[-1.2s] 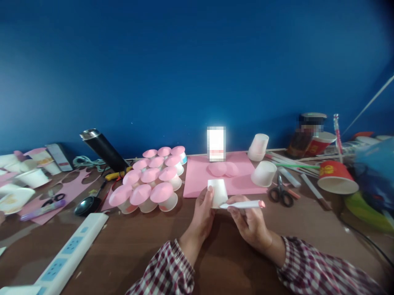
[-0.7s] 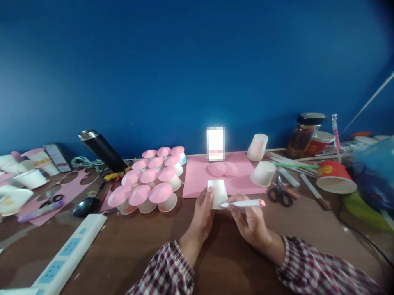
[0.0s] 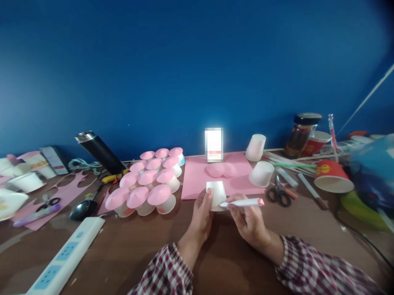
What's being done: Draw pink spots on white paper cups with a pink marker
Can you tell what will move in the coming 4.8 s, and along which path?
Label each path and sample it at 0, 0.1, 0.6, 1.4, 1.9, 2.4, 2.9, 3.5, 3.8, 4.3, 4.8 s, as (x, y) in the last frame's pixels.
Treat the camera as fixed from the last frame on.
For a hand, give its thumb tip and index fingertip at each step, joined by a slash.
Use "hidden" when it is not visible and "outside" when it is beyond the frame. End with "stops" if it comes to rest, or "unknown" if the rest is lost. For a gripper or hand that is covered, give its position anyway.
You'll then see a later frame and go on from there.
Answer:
left hand: (211, 189)/(218, 193) (210, 189)/(218, 193) (209, 189)/(218, 193) (211, 190)/(219, 192) (210, 191)/(217, 193) (210, 190)/(217, 192) (208, 190)/(215, 192) (207, 190)/(214, 190) (206, 188)/(213, 189) (205, 188)/(213, 187) (204, 187)/(212, 186)

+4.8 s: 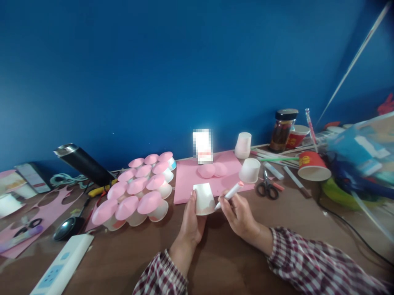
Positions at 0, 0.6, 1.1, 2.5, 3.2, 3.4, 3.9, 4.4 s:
white marker with pink end: (229, 195) (236, 196) (239, 193) (234, 210) (232, 207) (231, 206) (233, 204) (231, 202)
left hand: (194, 189)/(202, 188) (200, 193)/(207, 192) (194, 189)/(205, 190) (195, 189)/(203, 196) stops
right hand: (221, 198)/(221, 203) (229, 195)/(226, 202) (231, 193)/(227, 198) (222, 211)/(218, 213) (220, 208)/(216, 211) (220, 207)/(216, 210) (221, 205)/(217, 209) (222, 204)/(218, 209)

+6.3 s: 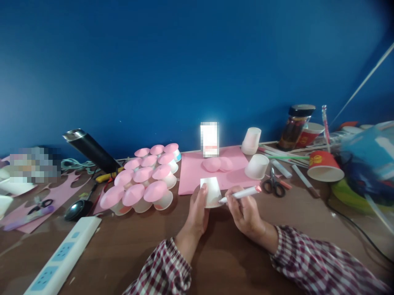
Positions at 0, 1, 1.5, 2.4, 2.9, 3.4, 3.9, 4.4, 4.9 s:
white marker with pink end: (241, 194) (240, 193) (241, 192) (248, 190) (240, 202) (239, 202) (241, 198) stops
right hand: (230, 195)/(226, 198) (230, 194)/(227, 198) (231, 193)/(228, 198) (238, 190)/(235, 197) (228, 202)/(224, 206) (227, 203)/(222, 205) (229, 198)/(225, 202) stops

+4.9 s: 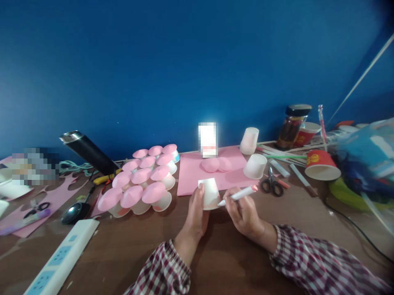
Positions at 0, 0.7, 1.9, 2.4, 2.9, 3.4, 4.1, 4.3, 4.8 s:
white paper cup: (209, 193) (209, 194) (203, 187) (207, 183) (211, 188) stops
left hand: (202, 184)/(212, 189) (202, 184)/(209, 188) (193, 181)/(204, 180) (186, 180)/(204, 174) (197, 182)/(205, 180) stops
right hand: (228, 197)/(225, 202) (229, 195)/(226, 200) (229, 191)/(220, 187) (225, 188)/(222, 183) (228, 188)/(225, 182) stops

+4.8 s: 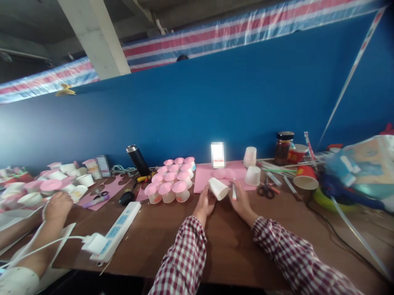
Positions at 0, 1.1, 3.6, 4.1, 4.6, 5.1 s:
white marker with pink end: (234, 190) (238, 195) (233, 191) (237, 193) (232, 198) (238, 196)
right hand: (231, 189)/(229, 182) (233, 194)/(232, 185) (225, 190)/(223, 182) (231, 192)/(229, 183) (227, 196)/(224, 190) (231, 193)/(229, 186)

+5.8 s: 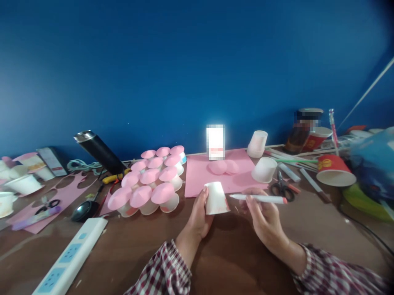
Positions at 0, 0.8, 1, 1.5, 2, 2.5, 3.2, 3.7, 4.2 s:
white marker with pink end: (259, 198) (260, 211) (259, 218) (258, 215) (258, 214) (258, 213) (258, 213) (259, 215) (259, 209)
right hand: (246, 194)/(245, 197) (243, 209)/(240, 207) (243, 212)/(239, 211) (245, 212)/(239, 208) (246, 211)/(240, 207) (246, 210)/(241, 208) (245, 211)/(240, 207) (246, 211)/(240, 207) (248, 207)/(242, 202)

